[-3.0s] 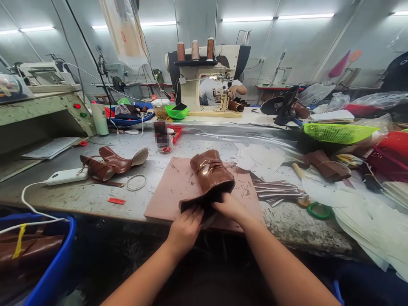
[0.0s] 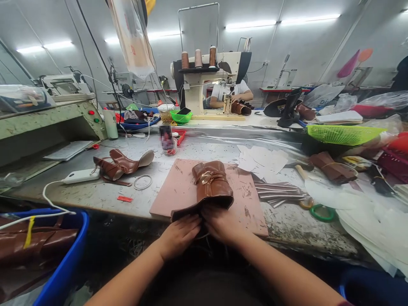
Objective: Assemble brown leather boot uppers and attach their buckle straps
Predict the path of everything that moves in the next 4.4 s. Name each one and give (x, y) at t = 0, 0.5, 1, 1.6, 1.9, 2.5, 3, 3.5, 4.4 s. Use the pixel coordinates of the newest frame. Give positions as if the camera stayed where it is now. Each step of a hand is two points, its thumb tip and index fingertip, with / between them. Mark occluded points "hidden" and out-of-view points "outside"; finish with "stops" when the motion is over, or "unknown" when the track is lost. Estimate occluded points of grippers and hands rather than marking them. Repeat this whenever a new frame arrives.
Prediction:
brown leather boot upper with black lining: (210, 189) (204, 203) (213, 212) (221, 215) (218, 190) (220, 193) (243, 208) (255, 226) (275, 253)
left hand: (193, 237)/(201, 230) (198, 257)/(210, 233) (215, 237)/(223, 231) (216, 224)/(211, 210) (209, 208)/(203, 186) (226, 183)/(227, 175) (239, 177)/(238, 180) (255, 187)/(258, 184) (279, 206)/(278, 196)
right hand: (204, 232)/(199, 219) (225, 206)/(217, 215) (239, 205)/(229, 218) (238, 204)/(237, 214) (245, 187)/(237, 193) (248, 179)/(243, 172) (252, 159)/(253, 165) (259, 179)/(251, 168) (270, 188)/(270, 179)

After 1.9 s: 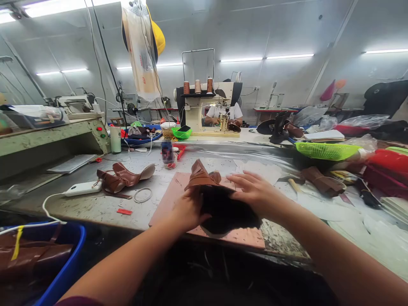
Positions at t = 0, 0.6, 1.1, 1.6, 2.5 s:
brown leather boot upper with black lining: (217, 200) (219, 203) (238, 212) (244, 222) (258, 240)
left hand: (209, 218)/(203, 197) (224, 193)/(225, 186) (233, 185)/(233, 188) (243, 190)/(247, 189) (259, 203)/(261, 197)
right hand: (241, 196)/(234, 202) (243, 189)/(239, 183) (243, 170)/(245, 175) (246, 184)/(240, 175) (253, 190)/(253, 183)

